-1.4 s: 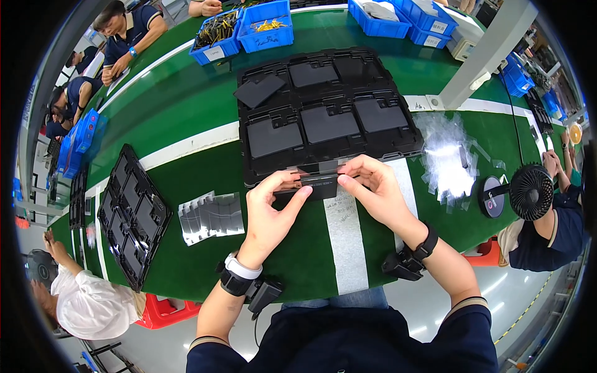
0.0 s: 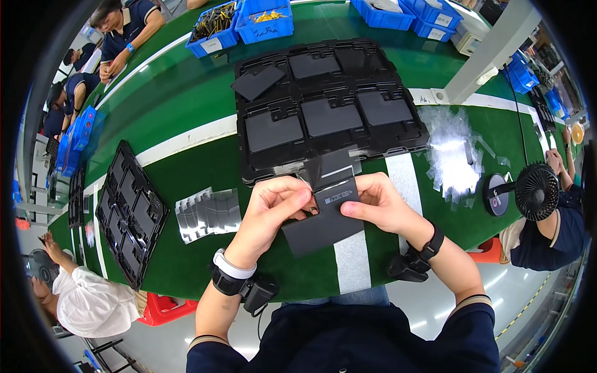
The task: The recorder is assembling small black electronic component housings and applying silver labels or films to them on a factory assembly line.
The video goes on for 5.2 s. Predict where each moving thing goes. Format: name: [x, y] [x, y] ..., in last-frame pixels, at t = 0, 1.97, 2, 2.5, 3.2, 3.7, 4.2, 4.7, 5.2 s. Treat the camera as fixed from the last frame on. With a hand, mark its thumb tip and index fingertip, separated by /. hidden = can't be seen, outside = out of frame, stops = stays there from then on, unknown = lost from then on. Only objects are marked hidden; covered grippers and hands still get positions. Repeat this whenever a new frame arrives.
black L-shaped component housing: [324, 220] [322, 208] [322, 208] [322, 207] [323, 199] [321, 203] [316, 213] [320, 189] [297, 180]
clear backing film with black label: [331, 168] [333, 157] [333, 157] [332, 158] [333, 166] [333, 165] [322, 182] [336, 147] [306, 232]
left hand: [304, 194]/[311, 191] [303, 189]/[311, 182] [303, 189]/[311, 182] [305, 192]/[311, 182] [311, 198]/[308, 190] [308, 200]/[308, 185] [309, 207]/[294, 210] [305, 186]/[306, 181] [283, 171]/[284, 172]
right hand: [339, 209]/[323, 197] [337, 196]/[324, 187] [337, 195]/[325, 187] [336, 194]/[325, 187] [332, 196]/[327, 188] [333, 194]/[326, 186] [324, 212]/[321, 205] [359, 166]/[358, 168] [330, 210]/[329, 191]

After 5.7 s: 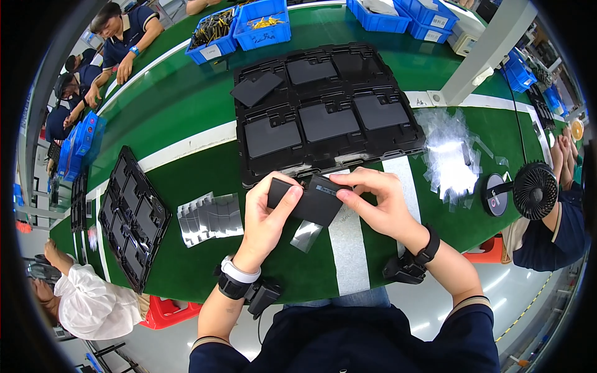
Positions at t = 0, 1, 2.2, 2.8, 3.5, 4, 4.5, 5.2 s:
black L-shaped component housing: [310, 201] [311, 208] [322, 195] [314, 184] [372, 65] [356, 62] [355, 56] [355, 56]
clear backing film with black label: [306, 234] [306, 234] [306, 234] [306, 234] [306, 234] [306, 234] [306, 232] [328, 193]
left hand: [299, 188]/[298, 192] [309, 197]/[304, 200] [306, 195]/[313, 185] [302, 186]/[307, 181] [317, 198]/[319, 187] [320, 193]/[323, 188] [298, 176]/[303, 173] [319, 202]/[318, 194]
right hand: [343, 198]/[332, 173] [334, 195]/[347, 202] [347, 180]/[339, 191] [340, 192]/[328, 174] [387, 70]/[389, 55] [365, 78]/[369, 71] [324, 221]/[328, 205] [332, 190]/[330, 171]

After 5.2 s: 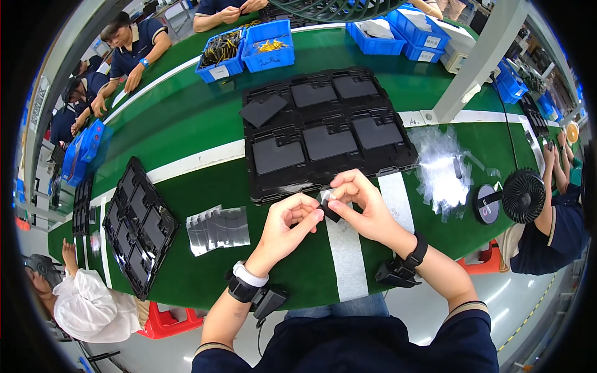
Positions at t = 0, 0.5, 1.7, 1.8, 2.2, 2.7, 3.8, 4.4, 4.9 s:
black L-shaped component housing: [313, 93] [313, 93] [310, 95] [308, 94] [299, 116] [313, 198] [312, 201] stops
clear backing film with black label: [328, 205] [329, 211] [336, 237] stops
left hand: [320, 215]/[320, 208] [322, 216]/[320, 211] [330, 237]/[329, 226] [331, 237]/[329, 225] [313, 207]/[306, 195] [308, 203]/[303, 189] [304, 200]/[303, 194] stops
right hand: [332, 204]/[330, 186] [327, 210]/[328, 205] [320, 103]/[328, 86] [319, 102]/[328, 86] [312, 128]/[317, 118] [324, 206]/[326, 192] [323, 199]/[327, 192] [325, 195]/[325, 189] [322, 202]/[321, 186]

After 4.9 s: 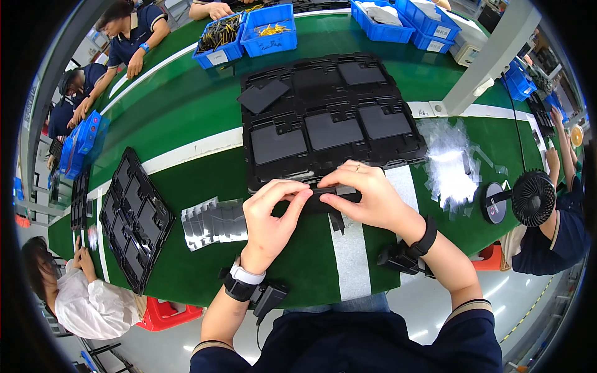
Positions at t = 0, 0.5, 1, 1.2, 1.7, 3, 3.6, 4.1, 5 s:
black L-shaped component housing: [315, 200] [318, 191] [317, 197] [318, 193] [319, 194] [334, 201] [372, 235] [379, 250] hidden
clear backing film with black label: [337, 221] [336, 219] [337, 234] [337, 234] [337, 234] [337, 234] [336, 233] [342, 242] [342, 244]
left hand: [305, 189]/[303, 182] [328, 230]/[328, 223] [318, 208]/[303, 202] [312, 197]/[305, 188] [306, 193]/[305, 186] [315, 201]/[322, 200] [329, 225]/[328, 213] [336, 242]/[336, 224] [336, 244]/[336, 228]
right hand: [325, 196]/[325, 179] [327, 189]/[326, 177] [327, 195]/[326, 184] [324, 197]/[325, 184] [326, 190]/[331, 182] [344, 193]/[325, 167] [370, 251]/[361, 221] [377, 280]/[365, 244] unknown

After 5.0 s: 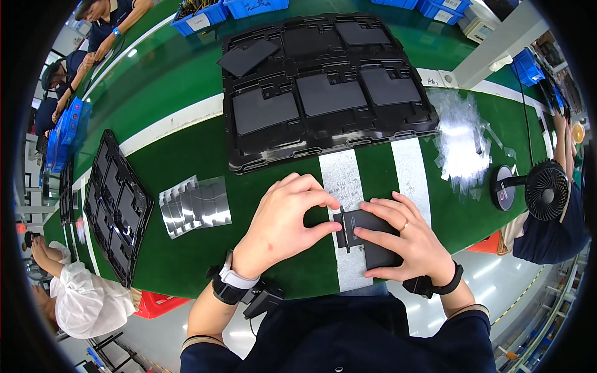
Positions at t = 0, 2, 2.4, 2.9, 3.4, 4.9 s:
clear backing film with black label: [342, 229] [325, 163] [329, 156] [323, 148] [328, 144] [318, 168]
left hand: [334, 226]/[334, 208] [313, 192]/[310, 167] [309, 184]/[307, 163] [296, 168]/[302, 161] [297, 169]/[303, 162] [300, 183]/[292, 186]

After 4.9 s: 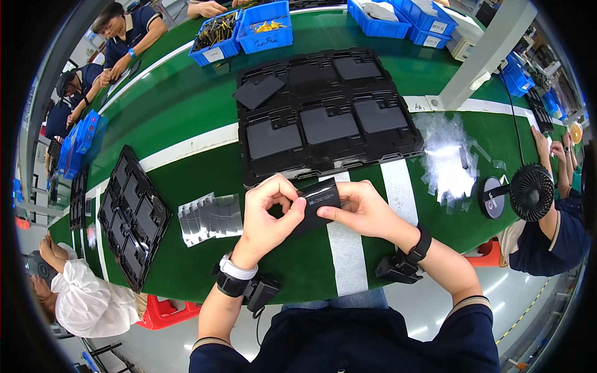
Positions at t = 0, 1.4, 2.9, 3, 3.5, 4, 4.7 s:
black L-shaped component housing: [313, 208] [309, 195] [310, 219] [304, 218] [326, 190] [331, 216] [319, 109]
clear backing film with black label: [317, 187] [309, 233] stops
left hand: [303, 201]/[296, 203] [295, 184]/[292, 189] [307, 200]/[296, 207] [300, 198]/[292, 206] [294, 183]/[308, 175] [320, 214]/[320, 177] [301, 182]/[293, 160]
right hand: [319, 212]/[312, 198] [334, 195]/[328, 165] [331, 213]/[340, 215] [336, 221]/[324, 215] [337, 188]/[335, 187] [333, 187]/[332, 198] [335, 121]/[341, 103]

